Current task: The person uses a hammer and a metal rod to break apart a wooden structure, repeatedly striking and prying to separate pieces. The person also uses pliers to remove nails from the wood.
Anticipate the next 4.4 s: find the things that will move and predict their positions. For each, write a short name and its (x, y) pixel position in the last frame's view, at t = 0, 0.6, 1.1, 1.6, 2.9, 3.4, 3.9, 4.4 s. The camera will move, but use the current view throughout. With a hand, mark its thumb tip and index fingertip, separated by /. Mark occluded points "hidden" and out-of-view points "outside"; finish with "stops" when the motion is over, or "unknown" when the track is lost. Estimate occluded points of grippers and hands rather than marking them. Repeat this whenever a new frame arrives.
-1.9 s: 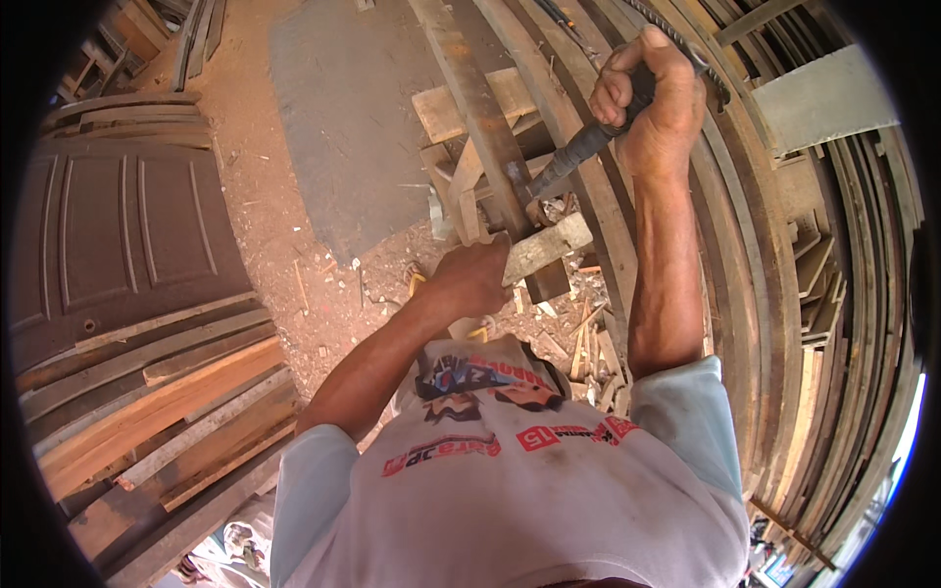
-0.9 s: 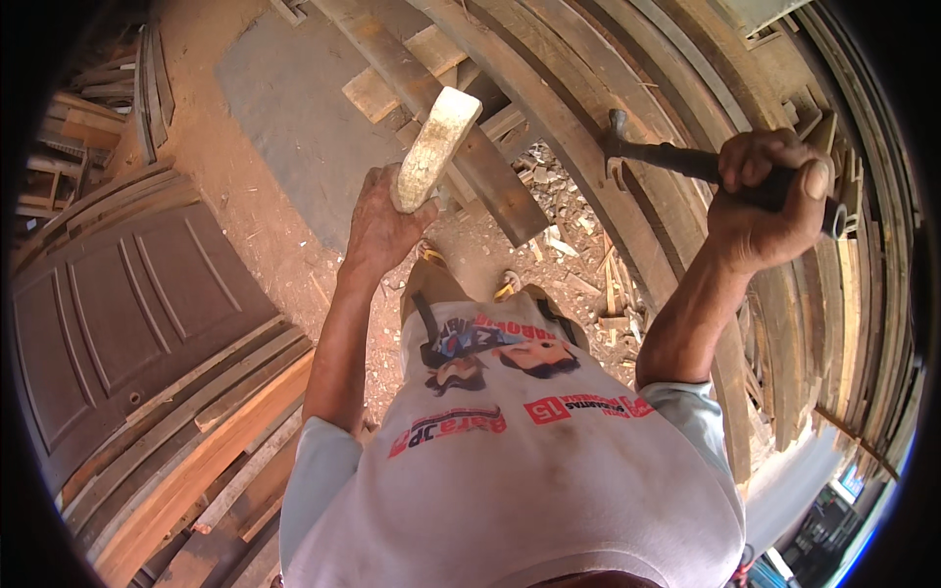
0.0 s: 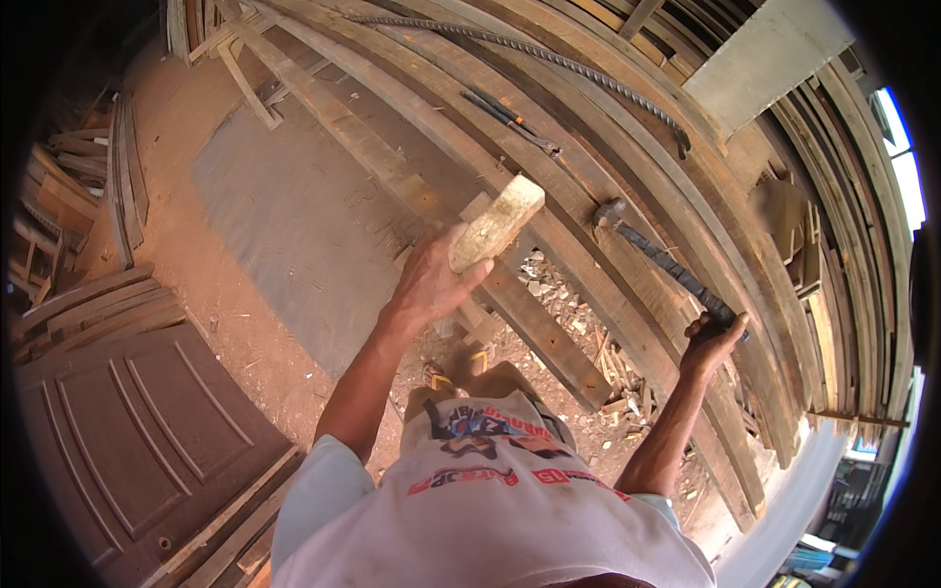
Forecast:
claw hammer: (665, 265) (638, 274) (647, 258) stops
small pale wood block: (497, 223) (470, 83) (459, 83) (364, 300) stops
metal pincer pliers: (515, 125) (515, 125) (524, 139) (592, 274) (493, 441) (508, 438) (512, 443) (515, 442)
long narrow wooden plank: (404, 184) (404, 184) (404, 184) (404, 184) (420, 203) (408, 222) stops
left hand: (485, 265)/(463, 227) (480, 133)/(495, 91) (492, 136)/(516, 119) (563, 285)/(588, 253) (416, 229)/(431, 198) (395, 228)/(414, 199) (392, 230)/(412, 201) (402, 248)/(413, 211)
right hand: (747, 316)/(712, 309) (701, 324)/(671, 326) (656, 350)/(635, 345) (534, 367)/(575, 350) (473, 454)/(488, 438) (493, 453)/(505, 436) (500, 460)/(507, 439) (502, 444)/(480, 444)

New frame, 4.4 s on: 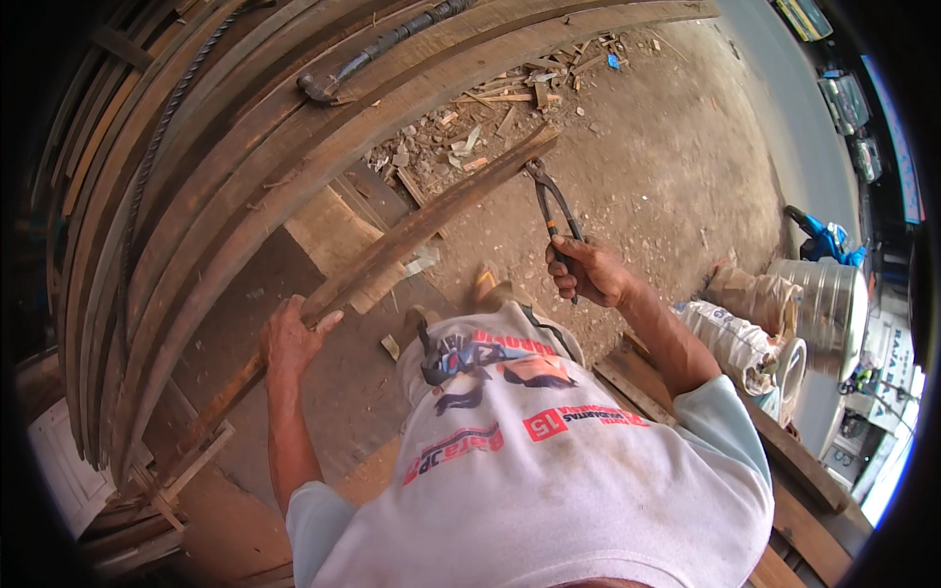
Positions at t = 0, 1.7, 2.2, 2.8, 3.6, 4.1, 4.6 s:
metal pincer pliers: (559, 223) (476, 199) (503, 228) (545, 212) (509, 213) (518, 214) (537, 212)
long narrow wooden plank: (319, 304) hidden (294, 315) (312, 295) stops
left hand: (339, 317)/(302, 303) (405, 222)/(377, 200) (306, 326)/(268, 311) (324, 309)/(295, 289) (334, 304)/(296, 291) stops
right hand: (558, 235)/(553, 258) (500, 234)/(493, 236) (519, 246)/(507, 254) (553, 217)/(536, 225) (495, 221)/(482, 237) (512, 225)/(498, 227) (547, 217)/(519, 224)

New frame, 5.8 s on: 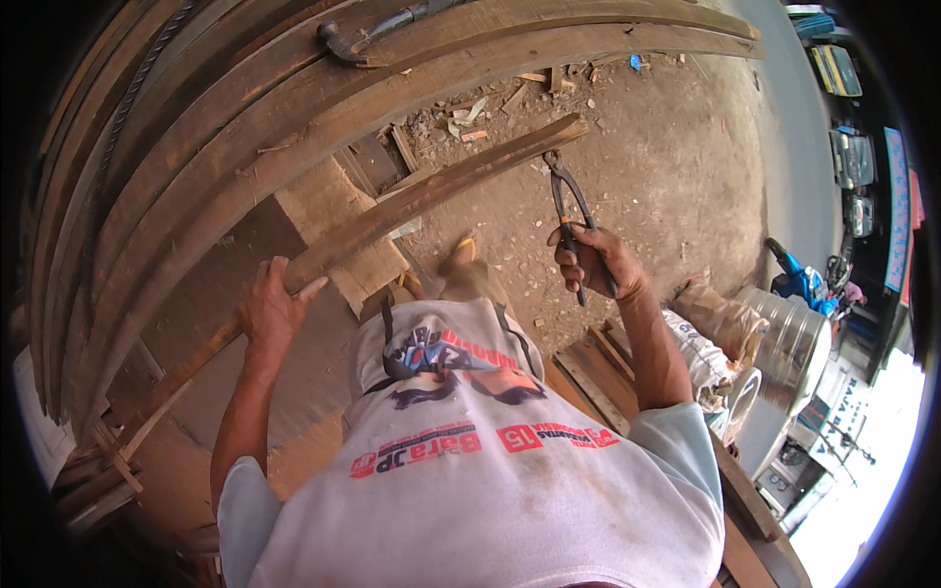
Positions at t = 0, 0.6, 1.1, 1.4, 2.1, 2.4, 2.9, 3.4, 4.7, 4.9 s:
metal pincer pliers: (573, 218) (494, 197) (571, 212) (543, 212) (514, 240) (468, 297) (392, 328) (311, 347) (278, 219) (282, 203)
long narrow wooden plank: (300, 273) (296, 254) (296, 255) (290, 270) (280, 267) (247, 298) (185, 362) stops
left hand: (320, 284)/(283, 262) (316, 275)/(276, 253) (317, 272)/(279, 251) (314, 284)/(276, 262) (316, 279)/(273, 255) (321, 267)/(283, 238) (364, 395)/(353, 395) (402, 418)/(406, 421) (390, 350)/(393, 352) (385, 326)/(383, 329)
right hand: (578, 227)/(553, 240) (485, 203)/(468, 204) (581, 215)/(544, 216) (539, 216)/(522, 239) (503, 259)/(496, 268) (479, 318)/(487, 325) (404, 343)/(399, 332) (343, 361)/(324, 338) (294, 240)/(276, 205) (306, 213)/(280, 187)

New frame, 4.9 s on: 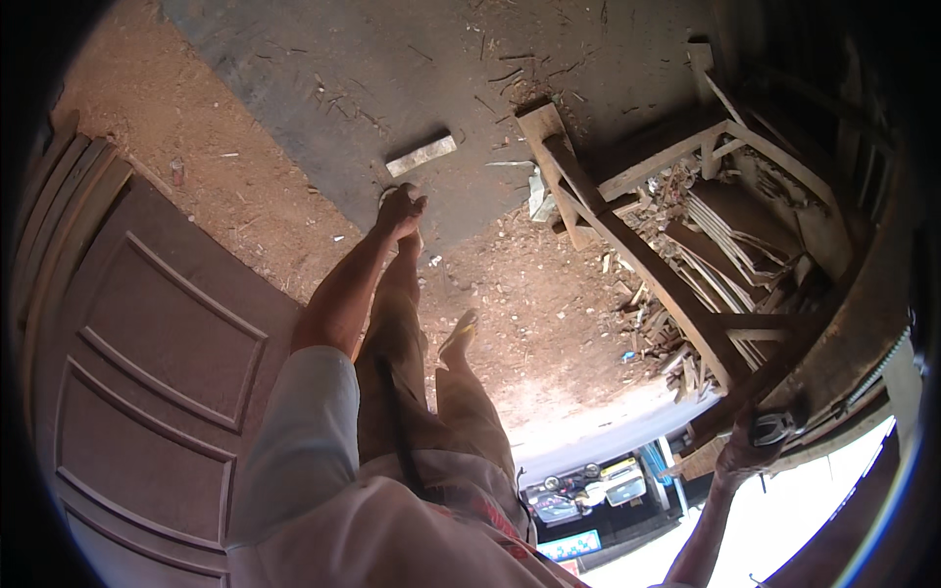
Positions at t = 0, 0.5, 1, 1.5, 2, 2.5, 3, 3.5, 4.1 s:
small pale wood block: (421, 154) (420, 157) (405, 146) (333, 118) hidden (597, 552) (762, 507) (818, 487) (907, 310)
metal pincer pliers: (772, 429) (792, 507) (790, 500) (774, 422) (737, 334) (751, 338) (771, 422) (848, 378) (843, 383)
long narrow wooden plank: (868, 301) (868, 301) (868, 301) (868, 301) (868, 301) (868, 301) (868, 301) (868, 301) (792, 309)
left hand: (425, 200)/(411, 188) (437, 151)/(412, 153) (418, 134)/(395, 139) (368, 135)/(328, 116) unknown
right hand: (750, 405)/(776, 408) (761, 434)/(786, 441) (764, 430)/(789, 438) (751, 402)/(779, 410) (728, 363)/(759, 371) (723, 373)/(786, 360) (753, 434)/(804, 421) (840, 389)/(860, 375) (885, 334)/(896, 328)

